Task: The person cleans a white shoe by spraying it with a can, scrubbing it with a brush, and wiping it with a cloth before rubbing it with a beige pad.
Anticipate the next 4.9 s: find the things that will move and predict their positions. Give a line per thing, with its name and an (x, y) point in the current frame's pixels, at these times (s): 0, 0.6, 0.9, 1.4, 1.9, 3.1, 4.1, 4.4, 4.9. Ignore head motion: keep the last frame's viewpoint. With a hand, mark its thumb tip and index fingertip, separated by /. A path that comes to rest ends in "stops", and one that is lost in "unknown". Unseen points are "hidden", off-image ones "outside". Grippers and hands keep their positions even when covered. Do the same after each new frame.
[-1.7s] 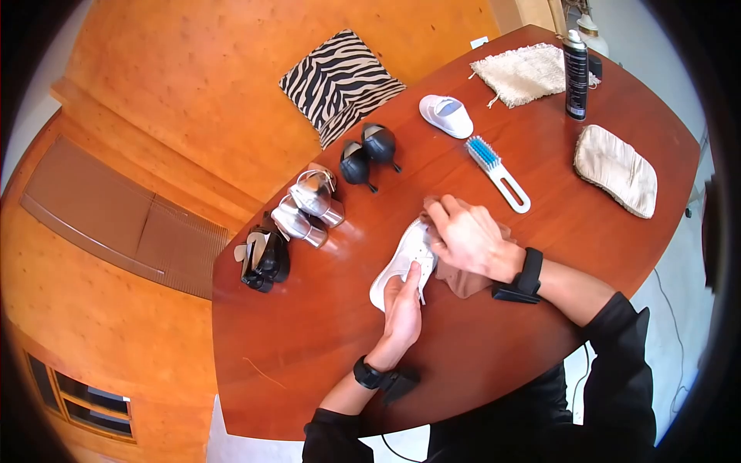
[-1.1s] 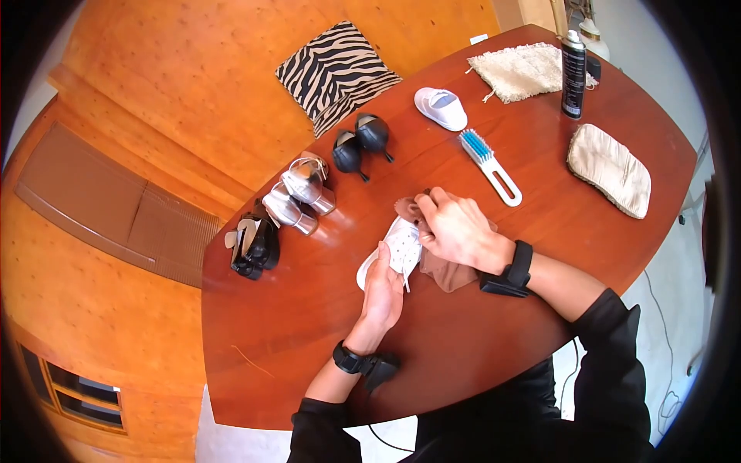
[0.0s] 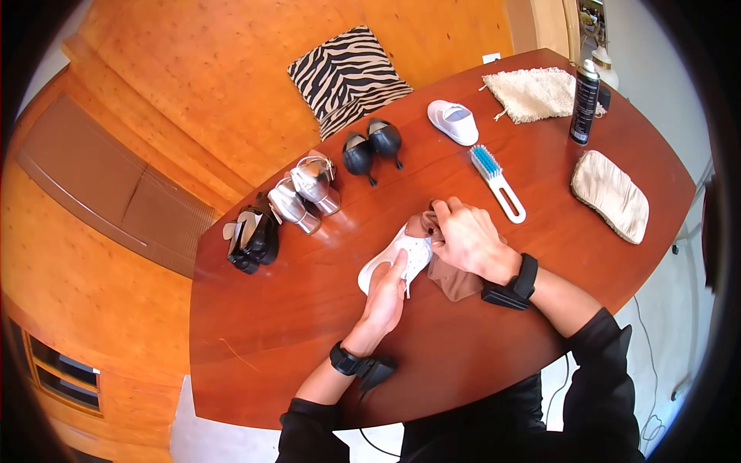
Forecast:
white lace-up shoe: (402, 251) (401, 256) (394, 261) (399, 254) (401, 253) (399, 254) (388, 257) (396, 254) (386, 256)
brown cloth: (447, 269) (448, 265) (440, 282) (447, 269) (450, 262) (453, 263) (439, 279) (455, 264) (438, 282)
left hand: (397, 249)/(411, 245) (413, 256)/(415, 262) (418, 259)/(415, 272) (426, 264)/(424, 266) (428, 265)/(421, 273) (418, 266)/(407, 283) (418, 264)/(413, 278) (418, 266)/(406, 288) (417, 266)/(416, 271)
right hand: (439, 236)/(439, 216) (438, 235)/(439, 215) (431, 252)/(420, 228) (438, 240)/(431, 216) (441, 238)/(433, 211) (444, 234)/(439, 220) (428, 257)/(422, 242) (444, 238)/(442, 224) (426, 253)/(421, 238)

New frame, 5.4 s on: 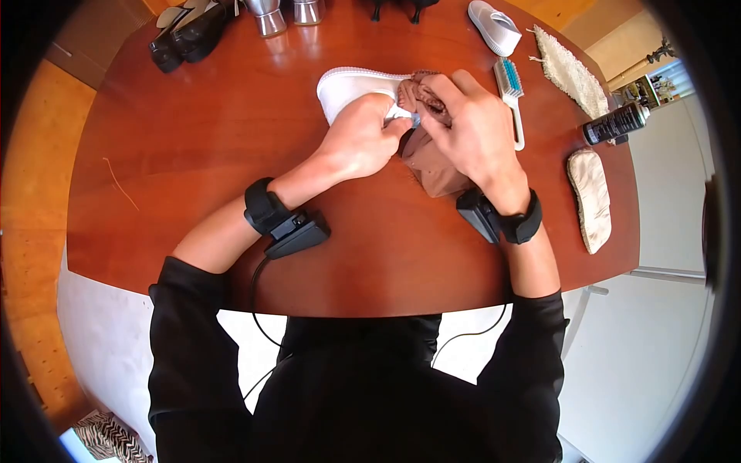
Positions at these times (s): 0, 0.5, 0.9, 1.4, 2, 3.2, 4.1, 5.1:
white lace-up shoe: (366, 89) (367, 88) (378, 88) (372, 90) (391, 70) (416, 73) (426, 85) (397, 59)
brown cloth: (427, 149) (433, 145) (452, 150) (428, 154) (445, 103) (471, 93) (471, 125) (452, 97)
left hand: (403, 121)/(393, 127) (416, 124)/(395, 135) (418, 127)/(396, 136) (404, 143)/(391, 149) (409, 130)/(412, 124) (434, 130)/(428, 131) (437, 134)/(443, 131) (401, 122)/(401, 124)
right hand: (426, 106)/(429, 88) (433, 105)/(440, 91) (453, 98)/(465, 95) (431, 109)/(436, 95) (440, 94)/(456, 70) (467, 84)/(476, 62) (461, 101)/(471, 91) (450, 79)/(455, 69)

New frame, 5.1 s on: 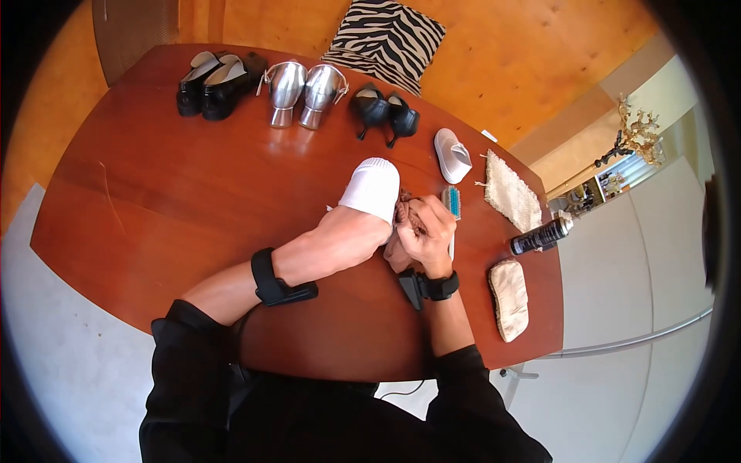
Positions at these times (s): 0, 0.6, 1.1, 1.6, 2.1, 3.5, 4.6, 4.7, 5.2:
white lace-up shoe: (372, 192) (369, 205) (373, 217) (367, 212) (370, 218) (369, 198) (369, 208) (364, 207) (364, 201)
brown cloth: (403, 227) (407, 224) (420, 221) (410, 223) (421, 220) (427, 209) (407, 210) (412, 207) (400, 214)
left hand: (364, 239)/(363, 240) (377, 241)/(383, 232) (368, 247)/(380, 237) (371, 246)/(381, 234) (375, 249)/(386, 233) (372, 231)/(390, 209) (392, 246)/(386, 236) (387, 244)/(386, 232) (394, 245)/(382, 237)
right hand: (404, 213)/(410, 207) (402, 218)/(411, 209) (415, 215)/(425, 207) (404, 219)/(416, 206) (420, 220)/(432, 205) (433, 202)/(442, 193) (405, 209)/(411, 196) (411, 209)/(418, 196) (399, 211)/(409, 209)

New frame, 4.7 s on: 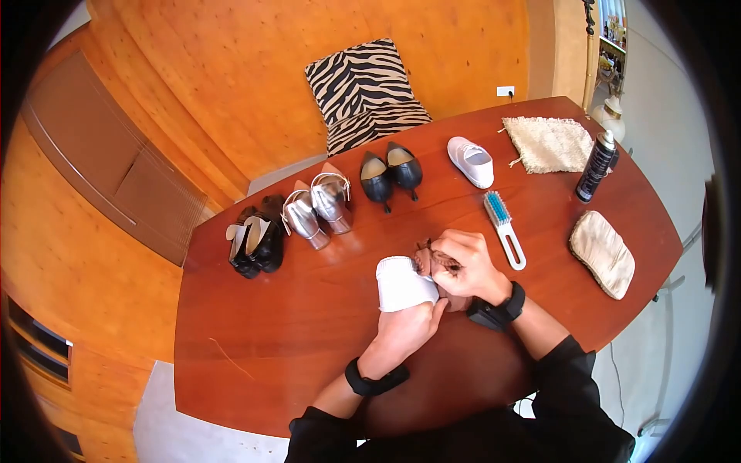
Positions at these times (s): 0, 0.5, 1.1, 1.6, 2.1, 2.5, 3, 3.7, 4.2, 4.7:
white lace-up shoe: (404, 285) (399, 283) (393, 287) (397, 291) (403, 287) (394, 288) (392, 291) (394, 296) (398, 287) (400, 284)
brown cloth: (437, 265) (434, 273) (422, 276) (426, 277) (432, 266) (423, 274) (422, 277) (422, 279) (428, 265) (437, 265)
left hand: (440, 302)/(434, 293) (443, 302)/(431, 300) (447, 303)/(438, 286) (448, 301)/(440, 278) (448, 305)/(435, 297) (444, 310)/(434, 296) (445, 303)/(435, 291) (444, 303)/(440, 285) (447, 304)/(427, 304) (448, 306)/(433, 295)
right hand: (437, 267)/(436, 253) (433, 271)/(440, 264) (427, 278)/(431, 270) (429, 278)/(431, 268) (433, 268)/(436, 260) (427, 277)/(429, 266) (427, 283)/(428, 269) (429, 283)/(435, 273) (433, 265)/(436, 258) (437, 261)/(443, 258)

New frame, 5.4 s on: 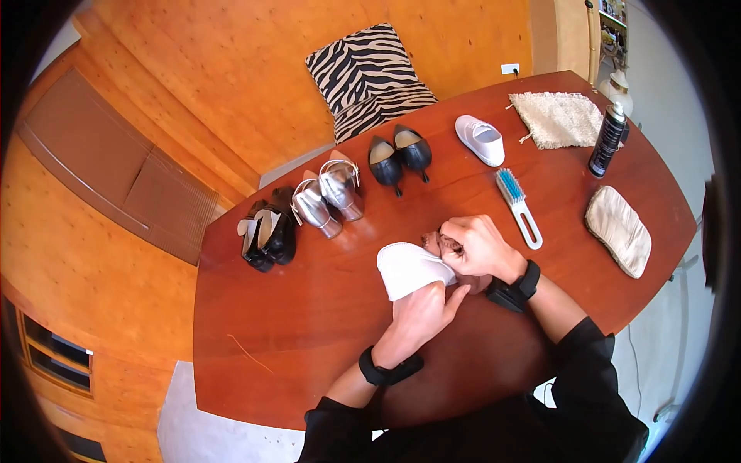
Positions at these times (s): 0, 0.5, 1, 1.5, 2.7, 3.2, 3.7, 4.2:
brown cloth: (446, 249) (439, 262) (445, 252) (451, 247) (439, 253) (433, 263) (444, 247) (443, 253)
left hand: (465, 286)/(444, 284) (463, 290)/(448, 278) (464, 284)/(443, 279) (463, 284)/(441, 286) (457, 287)/(443, 275) (456, 284)/(447, 273) (459, 284)/(442, 278) (456, 280)/(442, 268)
right hand: (448, 250)/(452, 241) (445, 265)/(449, 255) (449, 253)/(456, 244) (452, 243)/(457, 236) (439, 254)/(448, 248) (430, 265)/(432, 248) (438, 246)/(440, 236) (440, 253)/(447, 247)

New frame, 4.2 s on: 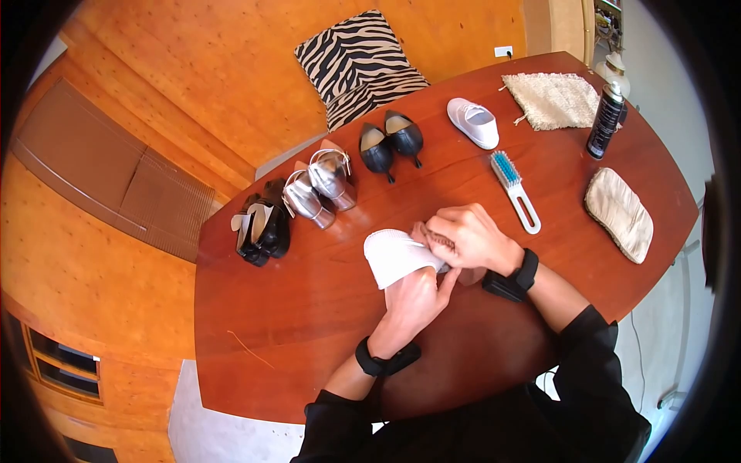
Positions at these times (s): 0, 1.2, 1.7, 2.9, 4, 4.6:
white lace-up shoe: (399, 257) (404, 257) (419, 260) (427, 255) (424, 244) (442, 256)
brown cloth: (437, 241) (440, 236) (448, 241) (482, 246) (486, 244) (481, 251)
left hand: (451, 268)/(436, 256) (457, 268)/(436, 273) (445, 254)/(444, 261) (450, 270)/(421, 265) (456, 292)/(427, 272) (464, 316)/(450, 278)
right hand: (433, 241)/(441, 234) (435, 234)/(448, 229) (442, 235)/(449, 231) (444, 233)/(449, 227) (448, 224)/(457, 224) (446, 222)/(453, 217)

